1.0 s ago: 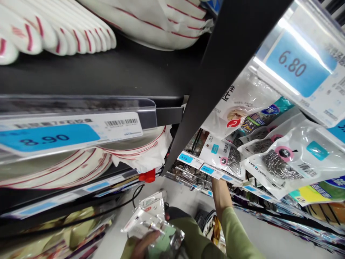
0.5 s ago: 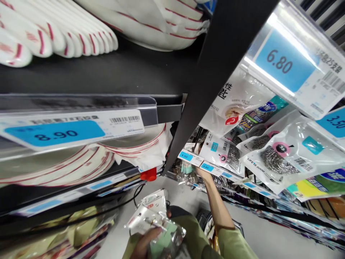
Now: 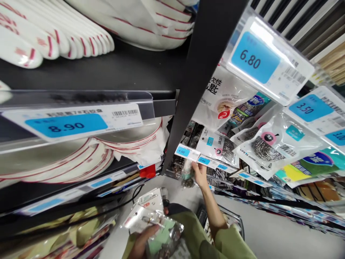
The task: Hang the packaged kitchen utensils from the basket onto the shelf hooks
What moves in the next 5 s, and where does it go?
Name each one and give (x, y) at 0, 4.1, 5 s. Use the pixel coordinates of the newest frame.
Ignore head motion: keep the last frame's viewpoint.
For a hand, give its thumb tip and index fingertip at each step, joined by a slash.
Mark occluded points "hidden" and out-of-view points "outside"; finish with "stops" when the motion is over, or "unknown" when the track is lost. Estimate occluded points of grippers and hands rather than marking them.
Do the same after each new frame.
bunch of packaged kitchen utensils: (155, 227) (135, 256) (132, 247)
metal utensil pack with white and mint card: (188, 174) hidden (179, 239)
left hand: (163, 222)/(162, 209) (141, 254)/(150, 239) (137, 244)/(144, 231)

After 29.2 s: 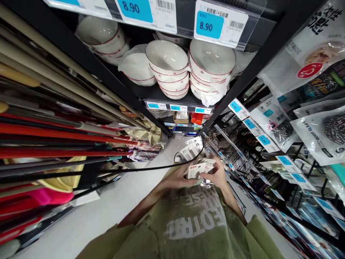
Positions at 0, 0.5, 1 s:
bunch of packaged kitchen utensils: (200, 171) (200, 169) (196, 165)
left hand: (198, 183)/(203, 164) (200, 174)/(203, 164) (199, 168)/(199, 159)
right hand: (199, 173)/(206, 165) (202, 173)/(211, 159) (203, 166)/(212, 159)

